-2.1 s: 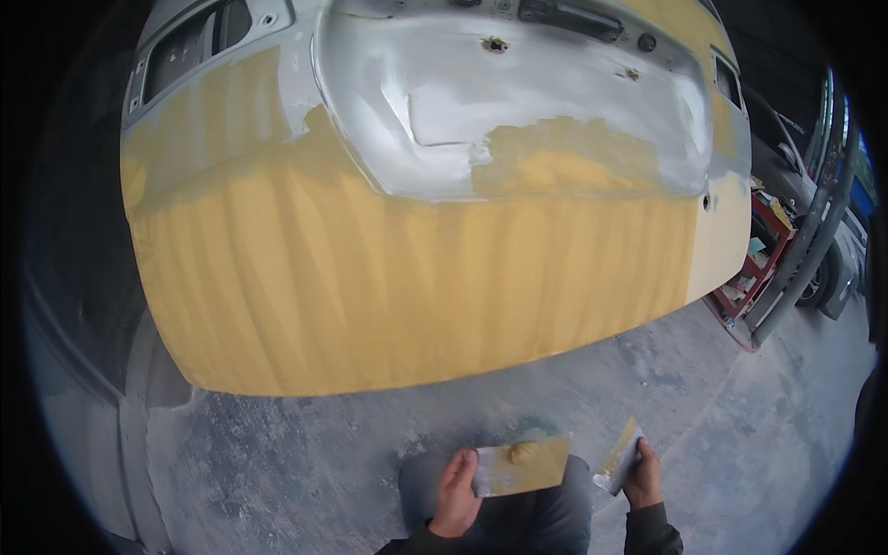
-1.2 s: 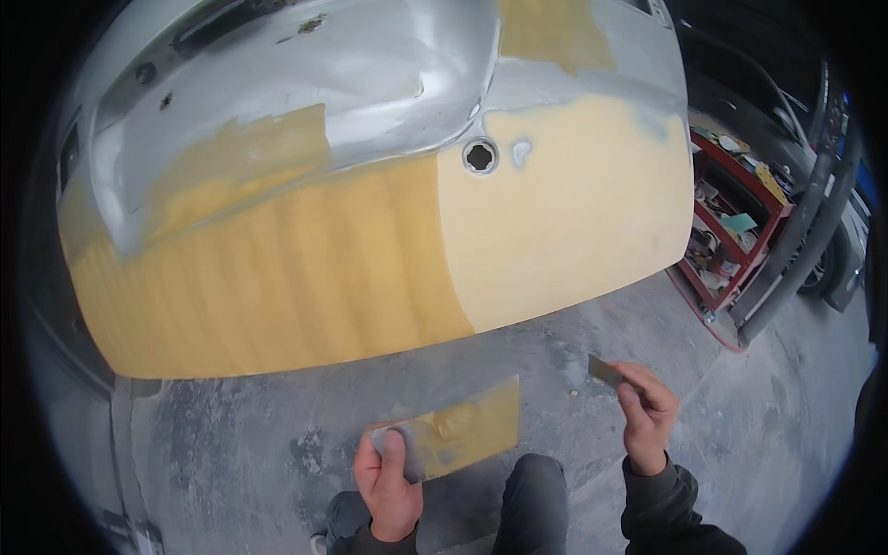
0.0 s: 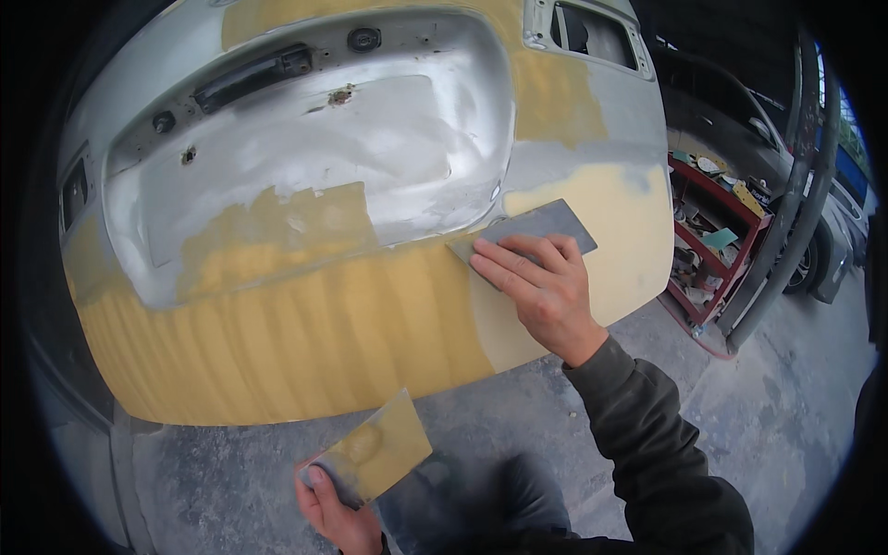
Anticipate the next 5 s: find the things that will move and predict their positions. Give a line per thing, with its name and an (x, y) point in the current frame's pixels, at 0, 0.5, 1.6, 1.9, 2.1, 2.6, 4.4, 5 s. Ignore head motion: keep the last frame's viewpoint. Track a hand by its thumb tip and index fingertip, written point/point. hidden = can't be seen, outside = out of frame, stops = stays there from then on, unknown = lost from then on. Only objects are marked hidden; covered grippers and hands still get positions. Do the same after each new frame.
metal plate with a blob of yellow filler: (372, 451) (384, 441) (383, 442) (384, 444) (382, 444) (386, 447) (425, 457) (428, 451)
gray metal filler spreader: (524, 241) (516, 224) (519, 341) (522, 365) (520, 317) (516, 299) (537, 265) (535, 274)
left hand: (301, 471)/(321, 457) (318, 458)/(339, 452) (317, 455)/(338, 446) (316, 456)/(337, 446) (314, 459)/(335, 449) (316, 461)/(338, 454) (368, 455)/(382, 458) (368, 450)/(384, 451)
right hand: (509, 277)/(482, 254) (505, 262)/(478, 247) (506, 374)/(486, 357) (507, 391)/(490, 375) (505, 355)/(486, 337) (503, 339)/(482, 317) (524, 290)/(502, 269) (522, 309)/(502, 288)

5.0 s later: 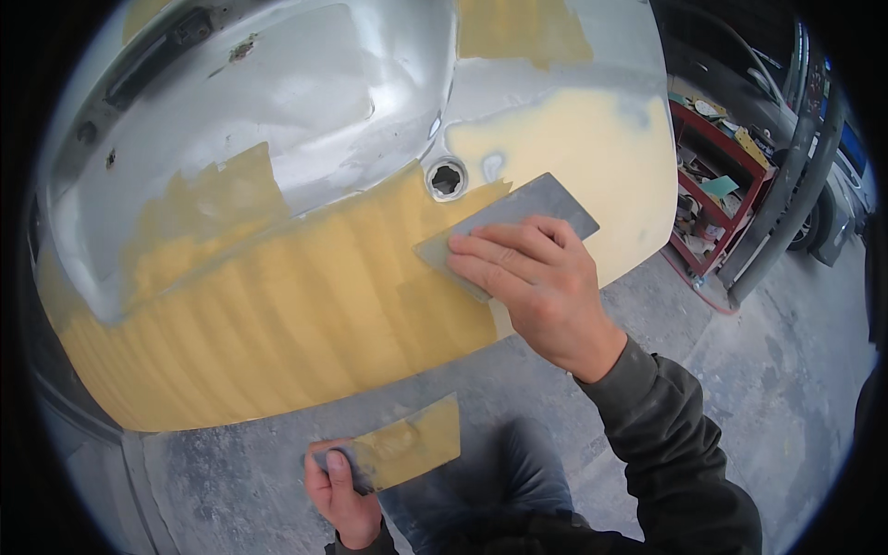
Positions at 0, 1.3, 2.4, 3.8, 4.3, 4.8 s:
metal plate with a blob of yellow filler: (395, 450) (379, 470) (386, 457) (363, 471) (357, 465) (352, 467)
gray metal filler spreader: (508, 232) (519, 352) (549, 193) (534, 291) (497, 282) (434, 276)
left hand: (326, 454)/(347, 451) (308, 483)/(330, 478) (320, 457)/(335, 458) (281, 473)/(298, 467) (283, 464)/(299, 463) (279, 465)/(295, 464)
right hand: (494, 279)/(464, 254) (505, 383)/(484, 367) (545, 232)/(510, 209) (536, 251)/(525, 263) (500, 230)/(488, 242) (461, 233)/(442, 251)

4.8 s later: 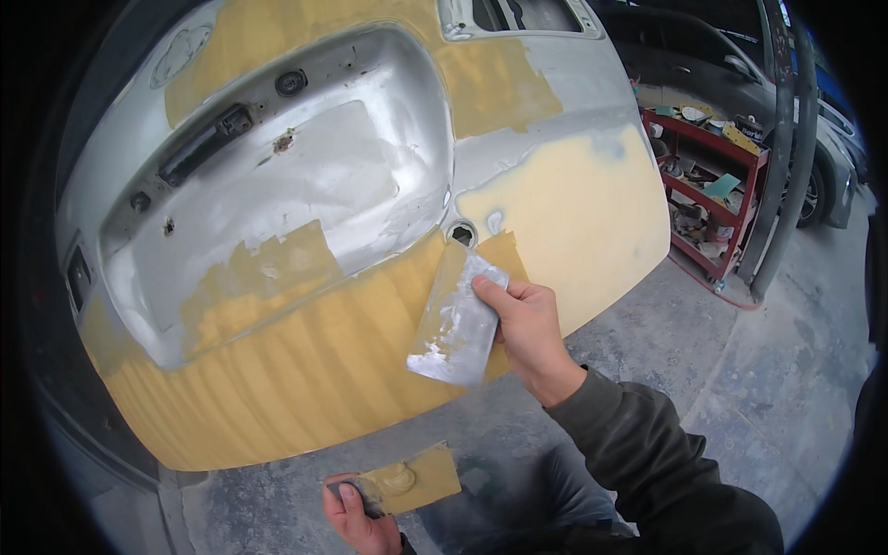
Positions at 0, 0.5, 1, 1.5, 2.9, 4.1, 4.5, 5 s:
metal plate with a blob of yellow filler: (401, 483) (373, 469) (385, 484) (404, 416) (386, 434) (383, 431) (388, 427) (391, 425)
gray metal filler spreader: (459, 314) (500, 412) (491, 274) (540, 318) (508, 198) (513, 174) (524, 203) (541, 246)
left hand: (335, 483)/(349, 484) (312, 476)/(321, 461) (319, 487)/(332, 479) (335, 439)/(351, 418) (329, 463)/(343, 444) (322, 458)/(334, 441) (328, 453)/(337, 434) (328, 450)/(337, 429)
right hand: (476, 277)/(463, 293) (504, 405)/(514, 397) (477, 233)/(496, 250) (559, 335)/(543, 317) (509, 236)/(477, 229) (513, 207)/(482, 198) (520, 244)/(494, 234) (533, 285)/(509, 273)

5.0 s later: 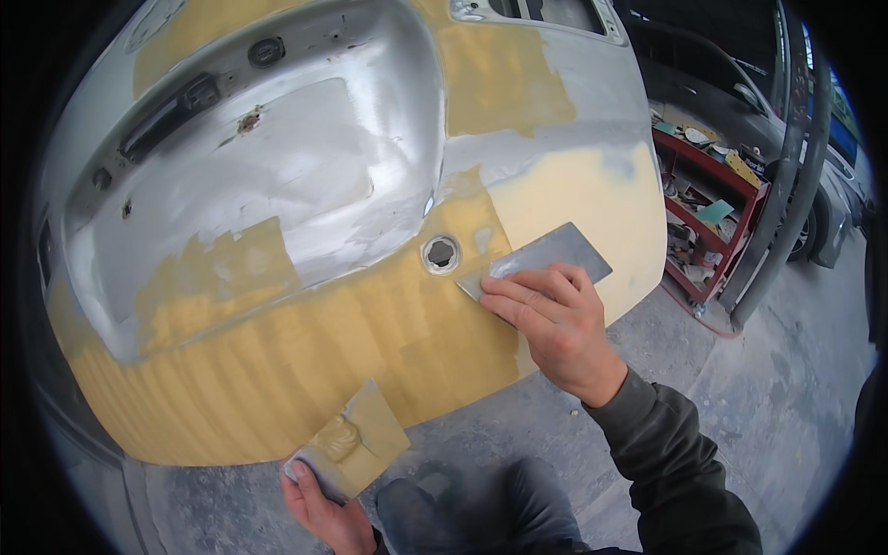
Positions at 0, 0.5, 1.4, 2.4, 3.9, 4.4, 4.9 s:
metal plate with a blob of yellow filler: (351, 444) (352, 446) (444, 501) (406, 495) (387, 446) (372, 456) (381, 454)
gray metal filler spreader: (534, 269) (533, 336) (516, 473) (532, 259) (627, 298) (528, 151) (522, 146)
left hand: (285, 467)/(295, 443) (288, 468)/(297, 445) (389, 491)/(399, 488) (339, 498)/(357, 493) (317, 471)/(335, 452) (302, 478)/(316, 462) (309, 476)/(324, 458)
right hand: (519, 312)/(494, 297) (520, 377)/(497, 359) (529, 476)/(511, 468) (505, 227)/(514, 216) (651, 283)/(634, 269) (531, 178)/(492, 153) (522, 171)/(487, 157)

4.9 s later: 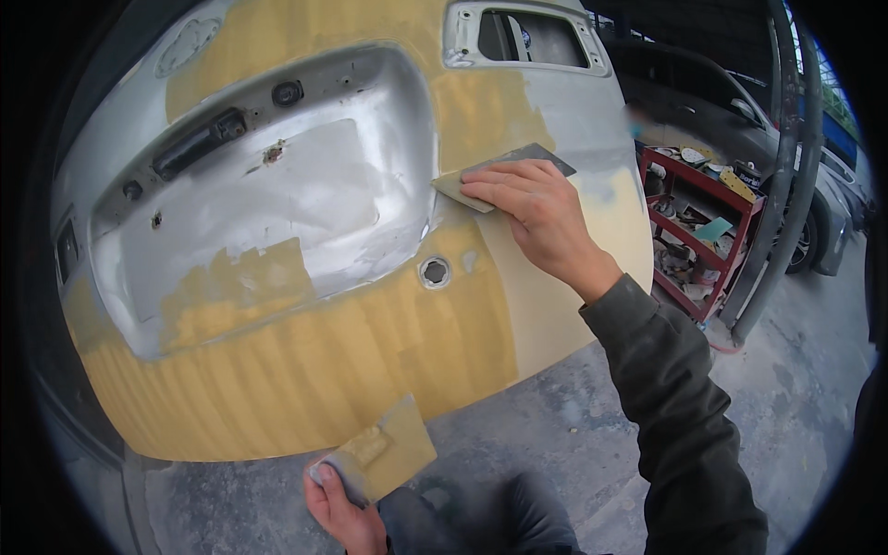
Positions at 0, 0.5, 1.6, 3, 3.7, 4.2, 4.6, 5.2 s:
metal plate with a blob of yellow filler: (379, 451) (385, 449) (387, 453) (370, 464) (387, 455) (389, 453) (392, 454) (387, 469)
gray metal filler spreader: (504, 178) (517, 225) (535, 363) (530, 194) (538, 233) (553, 311) (552, 350) (565, 392)
left hand: (312, 467)/(327, 452) (318, 461)/(334, 450) (319, 464)/(338, 450) (304, 479)/(322, 469) (320, 470)/(337, 459) (323, 467)/(337, 454) (329, 466)/(345, 454) (321, 482)/(339, 471)
right hand: (505, 200)/(473, 188) (522, 249)/(492, 245) (533, 392)/(513, 378) (531, 211)/(505, 195) (539, 255)/(514, 250) (552, 336)/(530, 323) (549, 375)/(530, 363) (562, 409)/(548, 397)

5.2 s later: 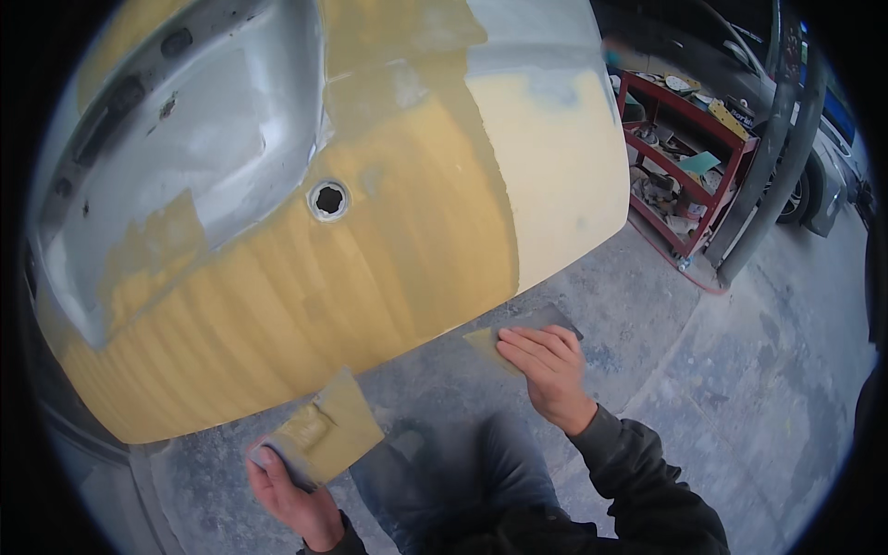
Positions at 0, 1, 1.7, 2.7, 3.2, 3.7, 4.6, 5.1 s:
metal plate with a blob of yellow filler: (322, 432) (385, 444) (333, 477) (334, 479) (335, 478) (347, 471) (353, 445) (369, 438)
gray metal filler spreader: (523, 337) (482, 401) (486, 332) (489, 330) (499, 327) (492, 331) (503, 66) (516, 109)
left hand: (254, 451)/(273, 437) (330, 438)/(344, 433) (278, 479)/(293, 476) (280, 481)/(295, 480) (280, 479)/(294, 477) (292, 472)/(306, 470) (299, 450)/(313, 447) (314, 438)/(330, 442)
right hand: (520, 357)/(502, 343) (485, 438)/(455, 434) (464, 357)/(453, 348) (466, 361)/(453, 353) (480, 355)/(466, 345) (473, 364)/(455, 354) (501, 92)/(460, 72) (514, 132)/(481, 131)

